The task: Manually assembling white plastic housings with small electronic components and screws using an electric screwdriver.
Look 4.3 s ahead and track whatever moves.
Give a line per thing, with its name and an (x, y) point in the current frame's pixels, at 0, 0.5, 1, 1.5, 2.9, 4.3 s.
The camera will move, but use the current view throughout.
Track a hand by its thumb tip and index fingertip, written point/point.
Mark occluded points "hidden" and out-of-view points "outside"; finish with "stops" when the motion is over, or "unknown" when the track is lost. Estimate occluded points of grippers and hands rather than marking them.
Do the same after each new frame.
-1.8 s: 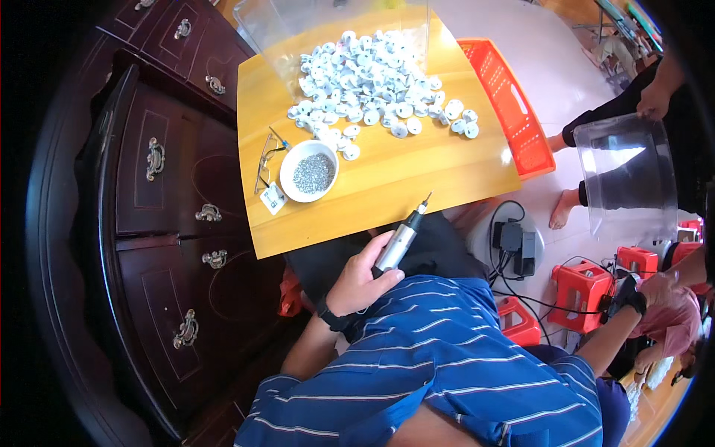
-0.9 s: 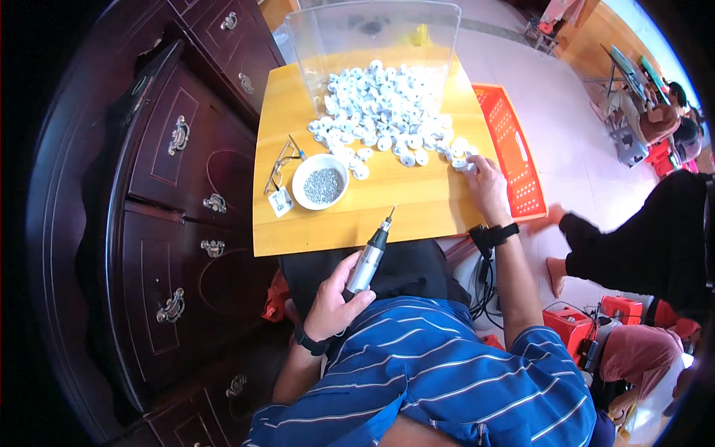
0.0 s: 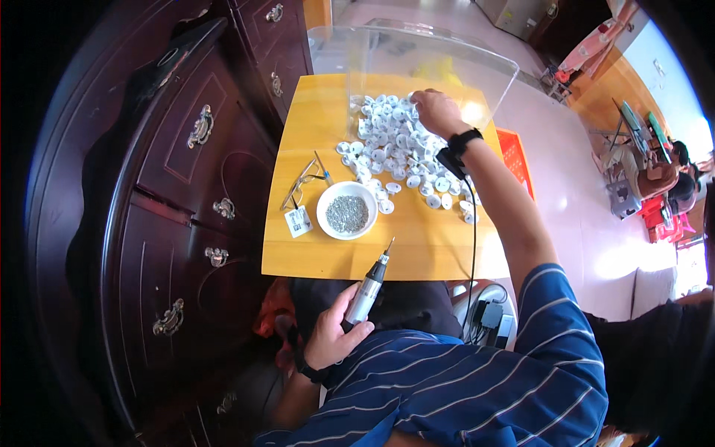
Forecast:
silver and black electric screwdriver: (365, 295) (349, 293) (350, 291) (349, 292) (351, 300) (344, 298)
left hand: (371, 325)/(361, 287) (357, 319)/(343, 285) (358, 319)/(346, 283) (358, 318)/(344, 282) (359, 327)/(348, 290) (353, 325)/(338, 290)
right hand: (419, 104)/(415, 102) (411, 109)/(410, 106) (415, 99)/(415, 96) (402, 104)/(405, 102) (416, 149)/(415, 138) (407, 108)/(399, 102)

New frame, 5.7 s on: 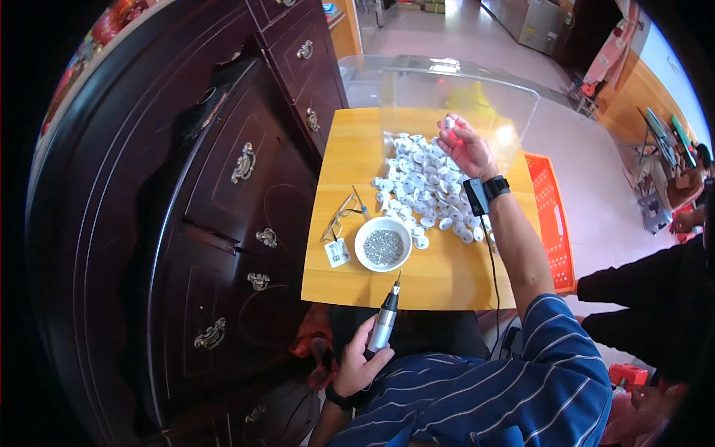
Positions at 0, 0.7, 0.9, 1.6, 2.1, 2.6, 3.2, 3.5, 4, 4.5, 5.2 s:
silver and black electric screwdriver: (383, 325) (389, 333) (390, 336) (393, 336) (396, 335) (407, 319) (411, 314) (411, 314) (410, 313) (411, 312) (414, 324)
round white plastic housing with LED: (448, 124) (453, 201) (454, 205) (449, 213) (445, 221) (442, 258) (439, 262) (439, 263) (439, 264) (438, 267) (469, 263)
left hand: (391, 351)/(381, 317) (394, 359)/(387, 324) (397, 361)/(388, 325) (399, 362)/(391, 327) (401, 361)/(393, 327) (414, 345)/(402, 311) (417, 339)/(405, 308) (416, 339)/(406, 307) (414, 338)/(404, 307) (413, 334)/(406, 307) (414, 345)/(415, 319)
right hand: (455, 128)/(449, 118) (448, 203)/(447, 188) (449, 206)/(452, 195) (448, 220)/(447, 201) (445, 227)/(440, 210) (440, 256)/(434, 249) (436, 260)/(428, 256) (435, 261)/(428, 257) (435, 263)/(427, 259) (434, 266)/(426, 262) (468, 263)/(462, 258)

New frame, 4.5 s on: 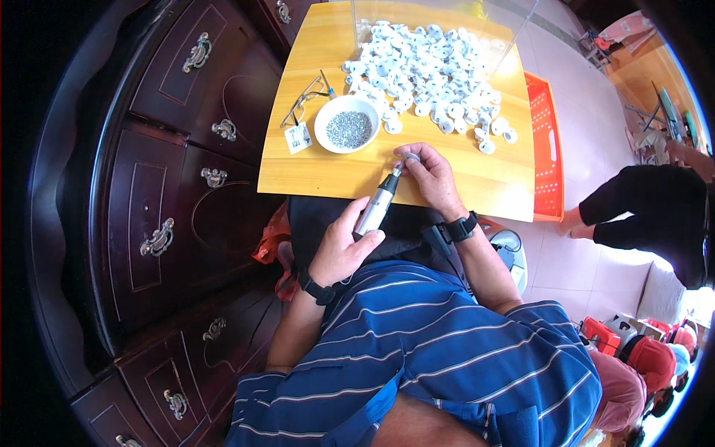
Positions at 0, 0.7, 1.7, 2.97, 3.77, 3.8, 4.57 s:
silver and black electric screwdriver: (377, 207) (379, 219) (353, 230) (357, 224) (365, 225) stops
round white plastic housing with LED: (411, 158) (448, 157) (504, 175) stops
left hand: (378, 232)/(372, 201) (377, 244)/(381, 214) (358, 258)/(353, 222) (362, 254)/(358, 214) (370, 253)/(363, 212) (371, 253)/(364, 212) (375, 253)/(368, 214)
right hand: (407, 157)/(398, 152) (447, 158)/(440, 151) (351, 129)/(353, 123) (415, 155)/(416, 152) (504, 179)/(510, 163) (502, 179)/(507, 164) (502, 170)/(499, 160)

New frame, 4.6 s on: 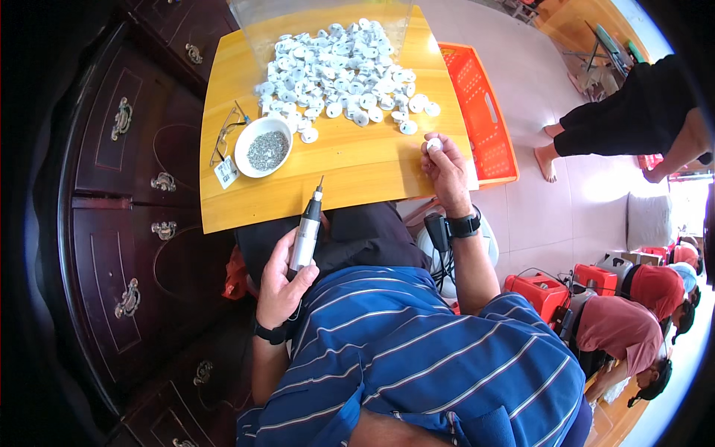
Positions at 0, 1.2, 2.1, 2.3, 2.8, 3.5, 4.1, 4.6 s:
silver and black electric screwdriver: (306, 239) (306, 239) (307, 238) (307, 238) (309, 237) (311, 205) (337, 214) (333, 212)
right hand: (431, 146)/(426, 137) (429, 153)/(428, 131) (435, 142)/(428, 135) (437, 143)/(430, 132) (434, 142)/(429, 134) (434, 146)/(428, 137) (363, 171)/(347, 169) (358, 177)/(341, 164)

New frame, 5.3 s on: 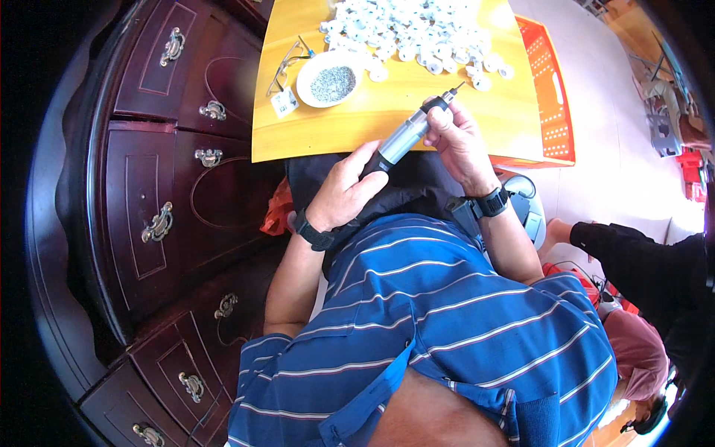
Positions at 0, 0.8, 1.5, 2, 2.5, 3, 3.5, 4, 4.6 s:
silver and black electric screwdriver: (403, 139) (389, 140) (398, 150) (394, 171) (376, 173) (381, 176) stops
left hand: (380, 174)/(387, 144) (361, 163)/(377, 148) (378, 182)/(383, 157) (376, 187)/(395, 182) (372, 205)/(364, 177) (379, 208)/(368, 178) (379, 208)/(371, 179) (382, 207)/(372, 176) (377, 206)/(371, 172)
right hand: (433, 114)/(428, 105) (426, 122)/(407, 103) (424, 128)/(411, 108) (415, 151)/(396, 121) (431, 119)/(417, 108) (429, 119)/(419, 109) (429, 120)/(421, 109) (431, 121)/(423, 110) (426, 127)/(418, 117)

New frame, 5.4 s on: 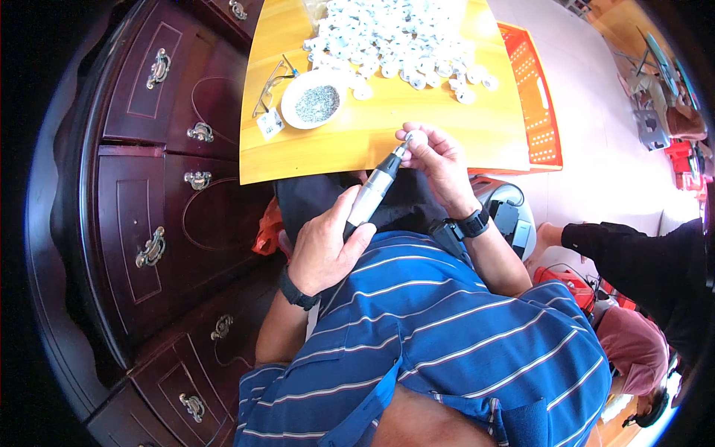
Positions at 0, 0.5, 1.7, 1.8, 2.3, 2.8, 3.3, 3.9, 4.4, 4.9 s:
left hand: (371, 227)/(358, 188) (369, 225)/(358, 187) (371, 227)/(358, 187) (371, 227)/(358, 187) (371, 228)/(361, 187) (371, 227)/(361, 189) (376, 228)/(369, 193) (372, 221)/(371, 190) (375, 220)/(372, 194) (378, 214)/(379, 194)
right hand: (416, 139)/(406, 125) (415, 138)/(407, 124) (417, 138)/(409, 125) (416, 138)/(408, 126) (414, 140)/(407, 129) (413, 145)/(407, 135) (417, 147)/(410, 139) stops

